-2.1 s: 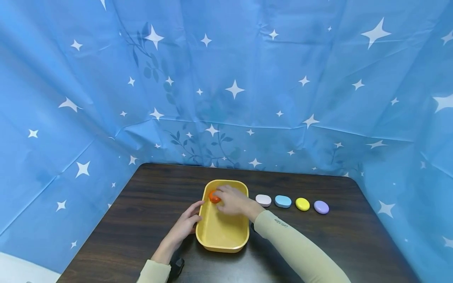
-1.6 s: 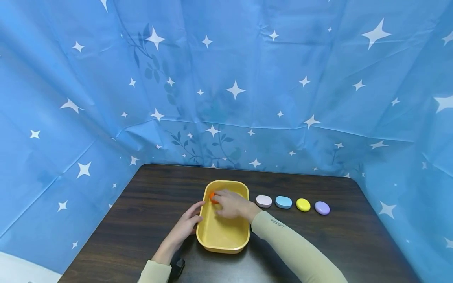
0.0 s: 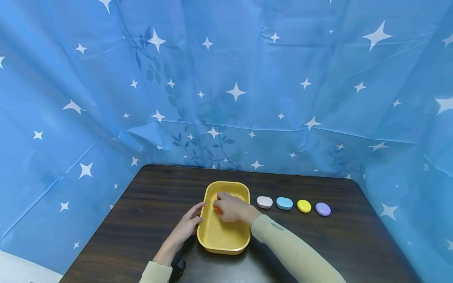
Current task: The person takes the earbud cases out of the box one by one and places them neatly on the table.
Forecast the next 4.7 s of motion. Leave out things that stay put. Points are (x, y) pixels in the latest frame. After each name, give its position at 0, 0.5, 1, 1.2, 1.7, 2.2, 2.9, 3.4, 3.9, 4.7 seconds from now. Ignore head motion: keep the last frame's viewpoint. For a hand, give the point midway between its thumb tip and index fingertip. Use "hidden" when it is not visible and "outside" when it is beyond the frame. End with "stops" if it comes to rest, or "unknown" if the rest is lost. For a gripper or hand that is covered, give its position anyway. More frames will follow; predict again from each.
orange earbud case: (218, 209) (221, 212) (225, 212) (226, 210) (228, 208) (230, 209) (235, 206) (242, 204) (251, 204) (264, 202)
right hand: (220, 213) (223, 218) (226, 217) (228, 216) (229, 215) (231, 215) (235, 211) (243, 210) (252, 209) (265, 206)

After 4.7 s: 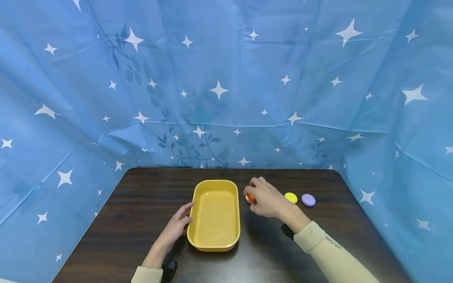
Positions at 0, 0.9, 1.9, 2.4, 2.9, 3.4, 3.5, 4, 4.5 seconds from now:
orange earbud case: (251, 197) (265, 190) (281, 187) (289, 186) (298, 186) (307, 188) (308, 189) (317, 192) (321, 195)
right hand: (252, 202) (266, 194) (282, 190) (291, 190) (299, 189) (308, 192) (309, 192) (318, 196) (322, 199)

